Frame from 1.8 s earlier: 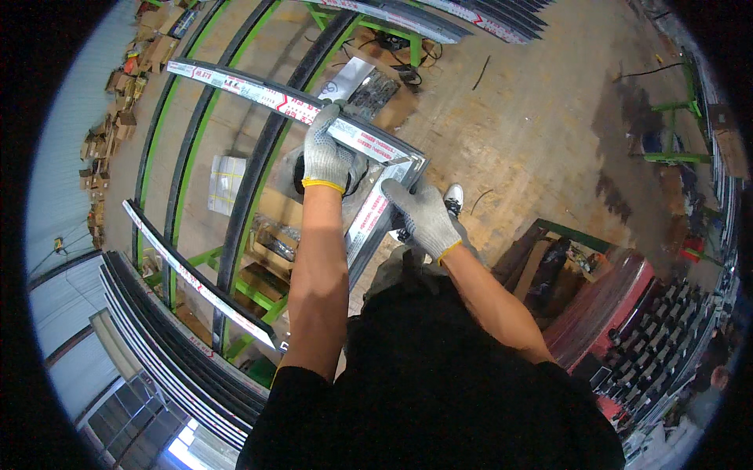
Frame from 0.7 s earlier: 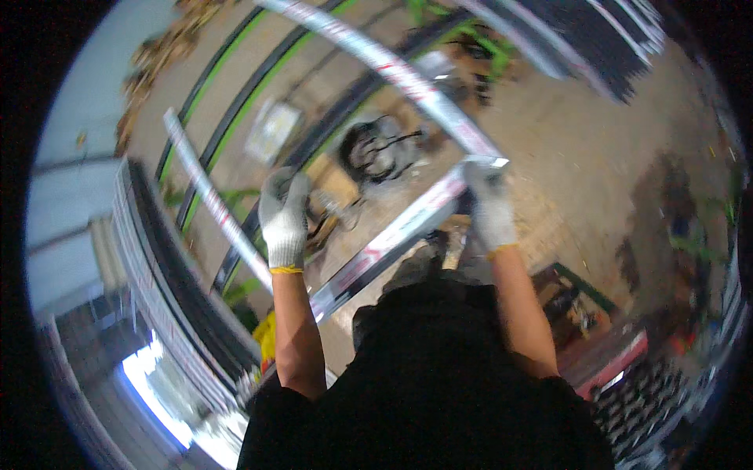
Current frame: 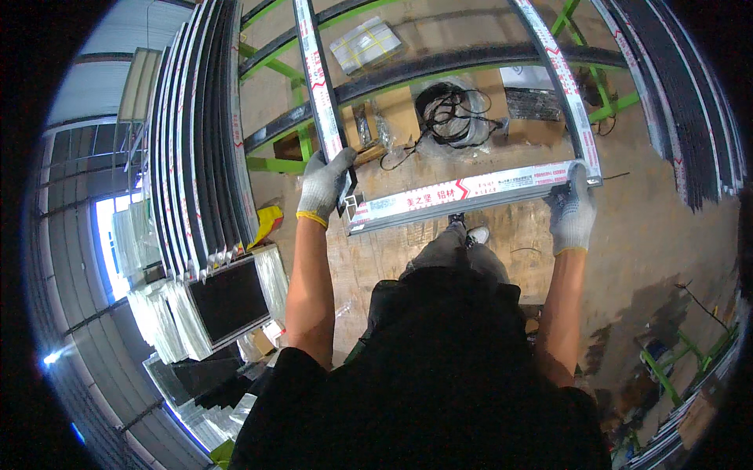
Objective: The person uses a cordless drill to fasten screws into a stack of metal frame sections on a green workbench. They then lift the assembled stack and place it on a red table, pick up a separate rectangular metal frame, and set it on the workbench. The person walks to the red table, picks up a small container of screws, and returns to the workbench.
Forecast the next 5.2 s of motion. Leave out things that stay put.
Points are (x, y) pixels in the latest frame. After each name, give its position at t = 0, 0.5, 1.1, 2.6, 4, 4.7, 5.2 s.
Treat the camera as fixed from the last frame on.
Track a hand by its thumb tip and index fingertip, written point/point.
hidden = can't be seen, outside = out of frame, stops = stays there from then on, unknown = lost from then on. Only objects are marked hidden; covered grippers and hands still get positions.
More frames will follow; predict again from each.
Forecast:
L-shaped metal frame section: (586, 170) (589, 166) (568, 170) (597, 169) hidden hidden hidden
straight metal frame bar: (318, 82) (325, 93) (330, 91) (336, 107) hidden hidden hidden
left hand: (352, 150)/(348, 156) (362, 157)/(356, 162) (364, 145)/(367, 142) (373, 176)/(386, 181) (628, 335)/(634, 311) (667, 352)/(668, 352) (665, 403)/(661, 400)
right hand: (580, 169)/(571, 165) (501, 187)/(497, 188) (392, 215)/(396, 212) (420, 180)/(425, 183) (584, 346)/(573, 337) (628, 371)/(616, 363) (660, 395)/(653, 392)

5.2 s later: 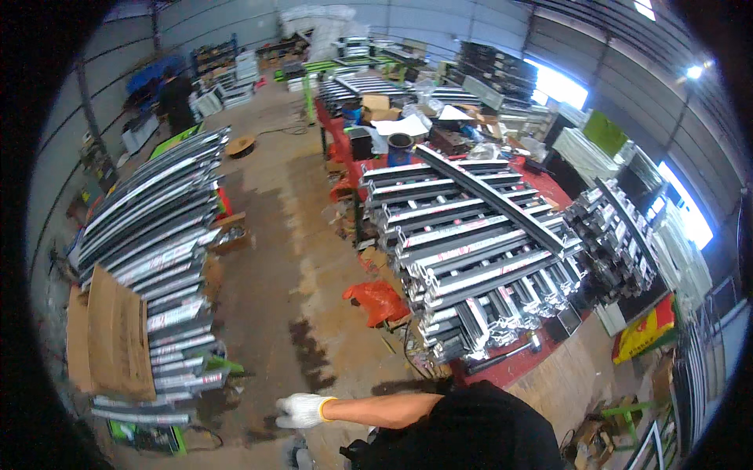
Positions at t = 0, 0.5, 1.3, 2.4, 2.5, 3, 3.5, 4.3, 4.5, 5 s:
teal cordless drill: hidden (405, 182) (405, 182) (359, 168) (355, 172) (334, 277) (341, 379) outside outside (543, 466)
left hand: (302, 443)/(295, 430) (248, 322)/(241, 306) (264, 170)/(270, 172) (347, 152)/(351, 155) (347, 152)/(351, 155) (329, 174)/(327, 179) (313, 260)/(319, 281) (500, 441)/(503, 437) (522, 423)/(524, 416) (562, 331)/(557, 316)
right hand: (281, 421)/(290, 413) (238, 318)/(248, 318) (382, 147)/(388, 154) (347, 180)/(361, 172) (341, 183)/(354, 177) (321, 289)/(328, 290) (323, 389)/(327, 392) outside outside outside

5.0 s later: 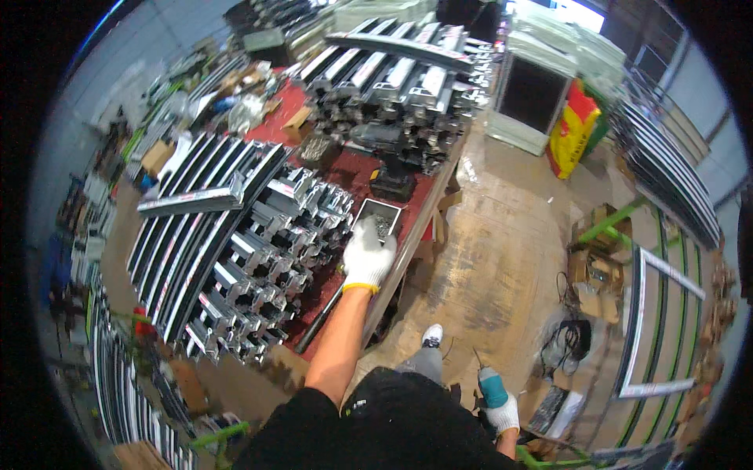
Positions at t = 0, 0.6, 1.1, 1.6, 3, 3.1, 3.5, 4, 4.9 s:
teal cordless drill: (492, 389) (505, 256) (408, 188) (376, 188) hidden hidden (377, 191) stops
small square screw container: (378, 220) (392, 247) (392, 352) (319, 449) (163, 231) (168, 218) (172, 204) (166, 206) hidden
left hand: (389, 234)/(372, 220) (409, 280)/(403, 276) (421, 363)/(418, 367) (347, 449)/(348, 453) (174, 239)/(175, 241) (178, 227)/(180, 230) (182, 213)/(179, 208) (195, 276)/(197, 271) (299, 385)/(297, 383)
right hand: (478, 403)/(487, 399) (495, 278)/(491, 269) (388, 222)/(388, 207) (383, 201)/(387, 180) (296, 361)/(302, 366) (290, 375)/(296, 380) (268, 398)/(271, 403) (305, 405)/(308, 409) (404, 420)/(412, 417)

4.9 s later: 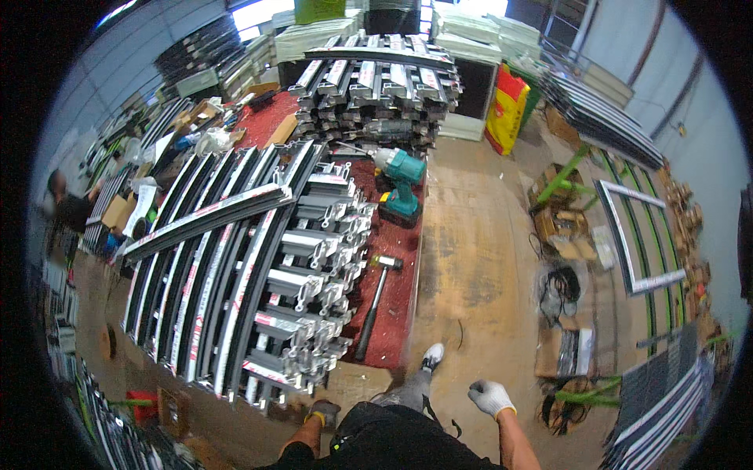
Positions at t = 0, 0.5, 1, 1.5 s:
left hand: (339, 414)/(335, 414) (406, 402)/(403, 401) (472, 354)/(468, 348) (467, 218)/(459, 223)
right hand: (469, 393)/(472, 389) (522, 313)/(521, 314) (517, 232)/(515, 235) (505, 187)/(508, 193)

